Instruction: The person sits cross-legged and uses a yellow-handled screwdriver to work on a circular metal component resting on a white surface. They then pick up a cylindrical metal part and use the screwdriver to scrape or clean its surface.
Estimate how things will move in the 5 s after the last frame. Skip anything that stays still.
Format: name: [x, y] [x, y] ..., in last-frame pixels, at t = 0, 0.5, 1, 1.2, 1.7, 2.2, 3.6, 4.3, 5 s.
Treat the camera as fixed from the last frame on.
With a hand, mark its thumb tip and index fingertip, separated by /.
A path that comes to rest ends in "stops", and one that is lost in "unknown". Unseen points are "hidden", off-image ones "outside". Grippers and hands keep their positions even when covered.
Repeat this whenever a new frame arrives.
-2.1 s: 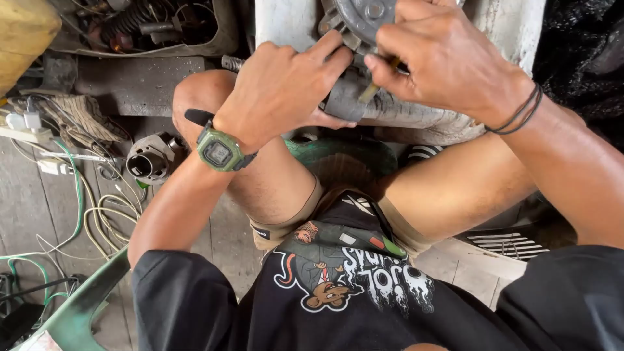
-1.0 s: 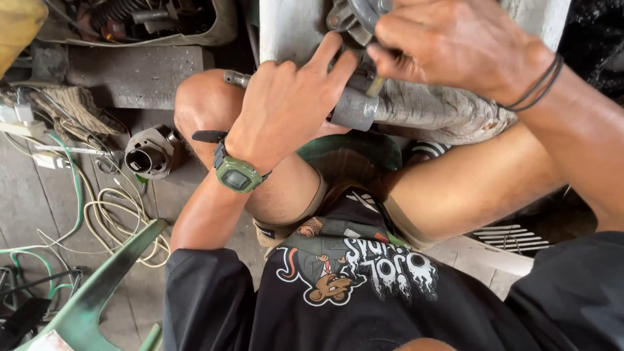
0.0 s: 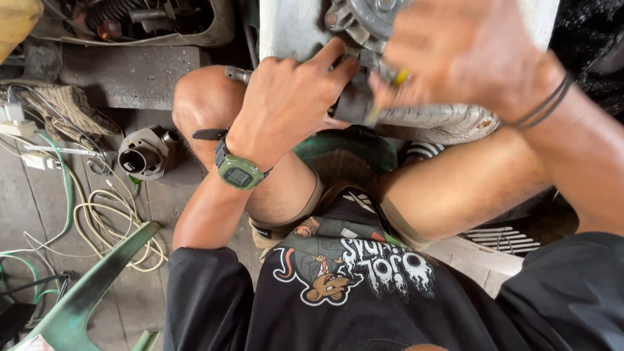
yellow-handled scraping tool: [404, 70] [400, 66] [419, 44] [421, 33] [436, 20] [436, 31] hidden [471, 41] [467, 49]
circular metal hub plate with cylindrical arm: [371, 29] [375, 28] [377, 14] [376, 15] [379, 3] [383, 5] [411, 2] [393, 17] [393, 21]
left hand: [348, 121]/[337, 74] [356, 114]/[337, 74] [356, 105]/[344, 53] [363, 100]/[355, 45] [380, 78]/[359, 44] [381, 98]/[355, 61] [420, 99]/[404, 31] [393, 124]/[391, 61] [395, 113]/[388, 59]
right hand: [366, 68]/[418, 58] [368, 87]/[415, 76] [382, 55]/[439, 40] [389, 25]/[440, 23] [390, 33]/[436, 35] [376, 63]/[426, 60] unknown

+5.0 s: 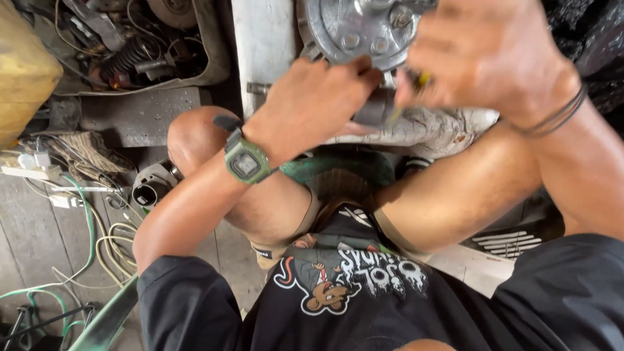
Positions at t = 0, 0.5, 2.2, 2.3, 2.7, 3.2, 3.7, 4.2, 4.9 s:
yellow-handled scraping tool: [425, 72] [412, 76] [415, 63] [415, 66] [422, 57] [428, 45] [430, 35] [429, 33] [418, 51]
circular metal hub plate with cylindrical arm: [359, 51] [359, 52] [358, 46] [358, 45] [359, 42] [357, 43] [358, 39] stops
left hand: [373, 132]/[359, 84] [367, 132]/[357, 88] [354, 93]/[355, 92] [354, 93]/[355, 89] [351, 100]/[352, 89] [359, 109]/[349, 92] [372, 128]/[349, 82] stops
right hand: [389, 71]/[435, 70] [376, 88]/[415, 79] [372, 88]/[399, 77] [373, 90]/[411, 74] [385, 69]/[426, 71] [367, 79]/[414, 73] [378, 78]/[420, 67] [370, 78]/[417, 74] [364, 94]/[407, 77]

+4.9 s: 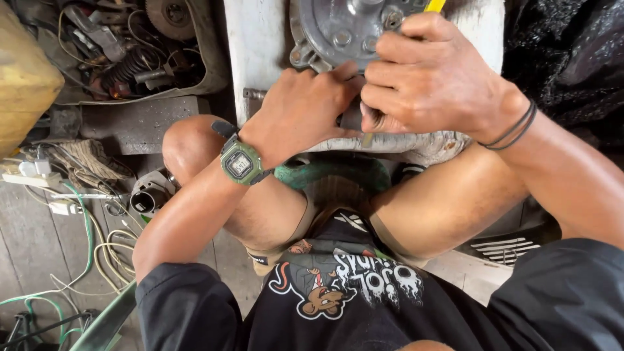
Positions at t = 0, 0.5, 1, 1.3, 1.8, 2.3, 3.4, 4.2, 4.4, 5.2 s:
left hand: [362, 137]/[344, 92] [362, 138]/[346, 90] [358, 137]/[345, 94] [360, 136]/[343, 93] [358, 136]/[343, 93] [359, 136]/[341, 94] [367, 130]/[344, 82] [366, 131]/[345, 80] [365, 131]/[347, 73] [372, 116]/[353, 74]
right hand: [353, 108]/[395, 90] [360, 88]/[402, 81] [360, 95]/[401, 86] [357, 97]/[389, 85] [362, 77]/[404, 86] [354, 88]/[404, 84] [380, 61]/[411, 70] [361, 86]/[398, 78] [366, 64]/[410, 63] [357, 95]/[411, 89]

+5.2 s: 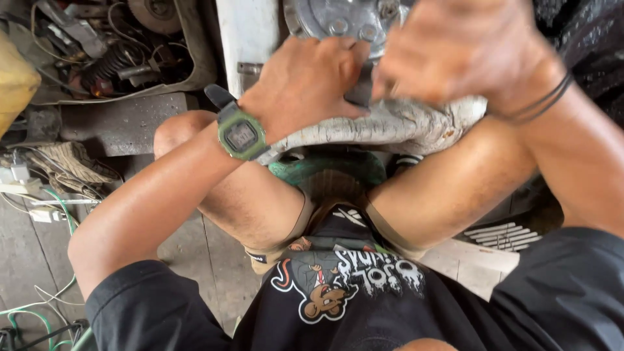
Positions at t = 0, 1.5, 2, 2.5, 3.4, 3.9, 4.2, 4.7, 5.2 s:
yellow-handled scraping tool: [408, 57] [407, 35] [410, 22] [408, 40] [405, 65] [405, 62] [407, 44] [407, 54] [399, 64]
circular metal hub plate with cylindrical arm: [346, 34] [350, 11] [353, 12] [352, 17] [349, 48] [351, 42] stops
left hand: [371, 109]/[352, 65] [376, 99]/[348, 52] [377, 101]/[354, 39] [374, 103]/[349, 47] [371, 122]/[351, 73] [362, 130]/[345, 84] [363, 134]/[346, 80] [359, 133]/[344, 86] [351, 139]/[343, 90]
right hand: [361, 85]/[415, 79] [366, 65]/[419, 51] [402, 61]/[426, 63] unknown

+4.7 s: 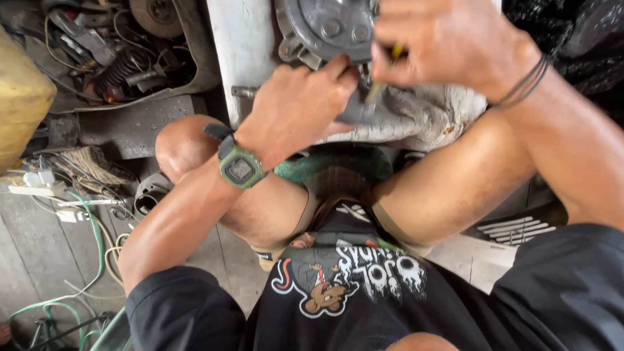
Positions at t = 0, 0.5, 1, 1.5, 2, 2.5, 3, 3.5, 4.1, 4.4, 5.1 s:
yellow-handled scraping tool: [398, 49] [390, 59] [382, 78] [381, 80] [382, 80] [380, 76] [380, 75] [382, 73] [383, 82] [384, 77] [388, 76]
left hand: [354, 129]/[336, 84] [346, 135]/[336, 87] [346, 134]/[339, 94] [350, 141]/[340, 86] [349, 141]/[339, 87] [352, 136]/[338, 85] [351, 139]/[343, 80] [346, 138]/[339, 84] [352, 140]/[341, 82] [360, 139]/[342, 82] [356, 133]/[339, 87]
right hand: [370, 47]/[401, 54] [369, 50]/[398, 58] [357, 78]/[383, 80] [345, 94]/[384, 86] [348, 89]/[385, 86] [351, 94]/[391, 86] [351, 84]/[386, 84] [352, 80]/[383, 82] [350, 98]/[388, 91] [340, 110]/[388, 104] [340, 97]/[390, 101]

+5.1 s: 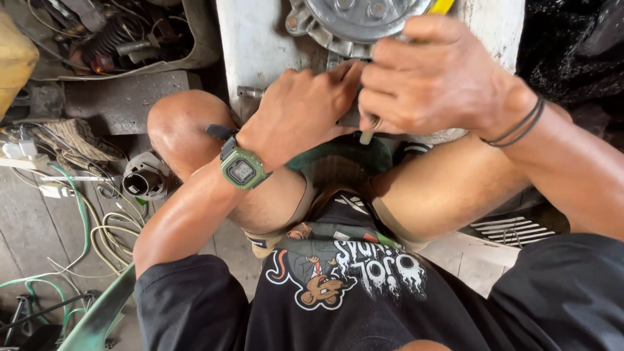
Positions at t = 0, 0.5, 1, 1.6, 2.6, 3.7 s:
yellow-handled scraping tool: [408, 66] [413, 51] [412, 42] [422, 21] [426, 28] [426, 13]
circular metal hub plate with cylindrical arm: [353, 27] [354, 23] [354, 22] [353, 15] stops
left hand: [364, 126]/[350, 76] [361, 132]/[355, 67] [357, 127]/[351, 73] [345, 128]/[348, 73] [362, 128]/[345, 73] [360, 128]/[352, 63]
right hand: [353, 87]/[406, 95] [357, 83]/[400, 91] [355, 93]/[397, 85] [369, 68]/[397, 70] [363, 72]/[404, 74] [351, 89]/[390, 77]

